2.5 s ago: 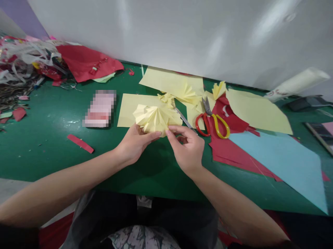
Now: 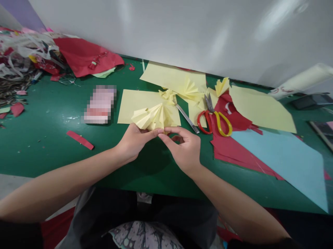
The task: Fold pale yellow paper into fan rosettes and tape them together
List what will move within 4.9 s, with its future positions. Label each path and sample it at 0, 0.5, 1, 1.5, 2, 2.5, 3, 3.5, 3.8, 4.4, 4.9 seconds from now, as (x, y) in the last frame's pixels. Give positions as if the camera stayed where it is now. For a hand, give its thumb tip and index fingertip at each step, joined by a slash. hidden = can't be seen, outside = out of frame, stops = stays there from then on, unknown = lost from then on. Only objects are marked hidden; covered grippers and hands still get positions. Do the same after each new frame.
pale yellow pleated paper rosette with cutouts: (156, 116) (157, 115) (159, 115) (160, 116) (159, 116) (160, 112) (160, 111) (155, 113) (154, 112) (154, 110) (150, 115)
left hand: (164, 128)/(164, 115) (163, 127)/(163, 114) (162, 127)/(163, 118) (161, 127)/(159, 115) (159, 123)/(160, 118) (150, 116)/(149, 113) (156, 120)/(155, 109) (159, 124)/(157, 108) (160, 126)/(160, 110) (154, 120)/(154, 109) (163, 128)/(160, 111)
right hand: (160, 133)/(162, 129) (167, 128)/(166, 128) (169, 126)/(170, 125) (173, 127)/(169, 126) (171, 127)/(173, 124) (177, 120)/(178, 119) (174, 121)/(177, 120) (173, 123)/(175, 121) (167, 126)/(172, 122) (170, 125)/(175, 127) (164, 131)/(166, 125)

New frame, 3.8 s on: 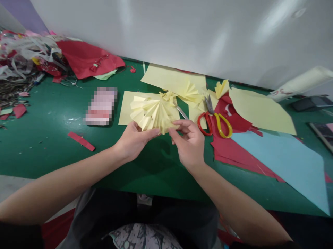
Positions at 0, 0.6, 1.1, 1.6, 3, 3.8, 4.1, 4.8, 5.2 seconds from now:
pale yellow pleated paper rosette with cutouts: (155, 114) (155, 112) (151, 117) (143, 112) (147, 115) (151, 117) (151, 116) (158, 118) (163, 116)
left hand: (161, 128)/(162, 112) (155, 122)/(155, 111) (164, 130)/(161, 113) (164, 128)/(161, 112) (165, 130)/(162, 115) (162, 126)/(163, 117) (156, 123)/(158, 116) (148, 112)/(151, 110) (153, 121)/(141, 96)
right hand: (168, 128)/(172, 124) (171, 127)/(176, 129) (165, 133)/(167, 127) (164, 131)/(165, 124) (171, 131)/(171, 133) (167, 133)/(167, 137) (173, 125)/(175, 123) (177, 122)/(185, 112) (179, 123)/(187, 115)

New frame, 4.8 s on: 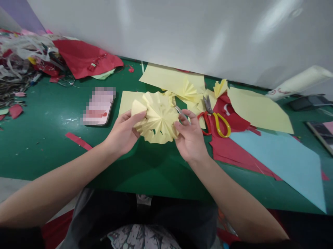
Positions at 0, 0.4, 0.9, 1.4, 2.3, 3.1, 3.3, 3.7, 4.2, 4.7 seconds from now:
pale yellow pleated paper rosette with cutouts: (156, 118) (161, 116) (160, 121) (158, 122) (158, 116) (154, 129) (155, 130) (152, 130) (150, 122) (154, 121)
left hand: (146, 111)/(149, 110) (151, 120)/(139, 96) (154, 126)/(154, 111) (150, 121)/(144, 116) (154, 125)/(152, 118) (158, 132)/(161, 128) (158, 132)/(163, 131) (154, 134)/(163, 134) (151, 133)/(159, 136) (151, 128)/(156, 133)
right hand: (175, 121)/(184, 112) (177, 122)/(185, 114) (170, 129)/(171, 126) (174, 125)/(186, 119) (168, 131)/(163, 126) (164, 130)/(164, 124) (163, 132)/(163, 127) (159, 134)/(160, 126) (159, 137)/(159, 132) (167, 134)/(163, 133)

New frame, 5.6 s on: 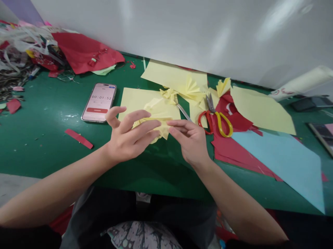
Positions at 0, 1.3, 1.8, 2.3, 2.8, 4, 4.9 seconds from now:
left hand: (157, 129)/(155, 136) (160, 132)/(158, 138) (159, 138)/(157, 146) (159, 134)/(157, 141) (160, 137)/(158, 143) (158, 132)/(159, 137) (157, 130)/(158, 136)
right hand: (168, 128)/(168, 123) (166, 129)/(166, 123) (164, 131)/(163, 126) (163, 130)/(162, 125) (163, 130)/(163, 124) (168, 132)/(164, 130) (166, 133)/(163, 130)

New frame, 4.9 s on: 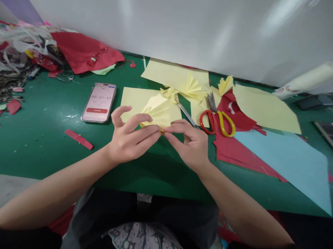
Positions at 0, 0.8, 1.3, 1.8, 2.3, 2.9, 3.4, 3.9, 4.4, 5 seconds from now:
pale yellow pleated paper rosette with cutouts: (157, 115) (155, 120) (160, 118) (157, 120) (156, 125) (156, 123) (157, 117) (161, 116) (164, 119) (160, 126)
left hand: (157, 131)/(158, 137) (155, 129)/(151, 139) (160, 135)/(158, 142) (159, 131)/(157, 138) (159, 132)/(158, 138) (157, 131)/(157, 138) (156, 132)/(157, 138) (165, 134)/(154, 102) (157, 133)/(159, 112) (162, 133)/(159, 111)
right hand: (166, 134)/(163, 131) (166, 133)/(164, 134) (168, 130)/(165, 124) (162, 136)/(162, 125) (164, 134)/(162, 128) (167, 134)/(164, 129) (169, 129)/(168, 126) (175, 123)/(179, 120) (182, 121)/(190, 110) (164, 138)/(163, 117)

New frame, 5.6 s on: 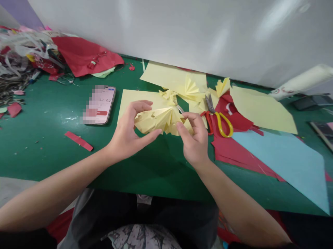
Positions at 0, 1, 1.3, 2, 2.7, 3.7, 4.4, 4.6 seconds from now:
pale yellow pleated paper rosette with cutouts: (163, 120) (158, 122) (158, 122) (159, 125) (156, 147) (157, 147) (157, 151) (156, 153)
left hand: (158, 130)/(152, 109) (141, 107)/(140, 109) (139, 107)/(138, 108) (140, 108)/(140, 114) (155, 130)/(156, 132) (159, 135)/(158, 136) (160, 132)/(158, 133) (159, 129)/(155, 131)
right hand: (177, 123)/(180, 118) (181, 121)/(184, 116) (179, 123)/(182, 120) (180, 122)/(177, 123) (164, 132)/(166, 135) (164, 130)/(166, 132) (171, 130)/(167, 133) (169, 130)/(170, 127)

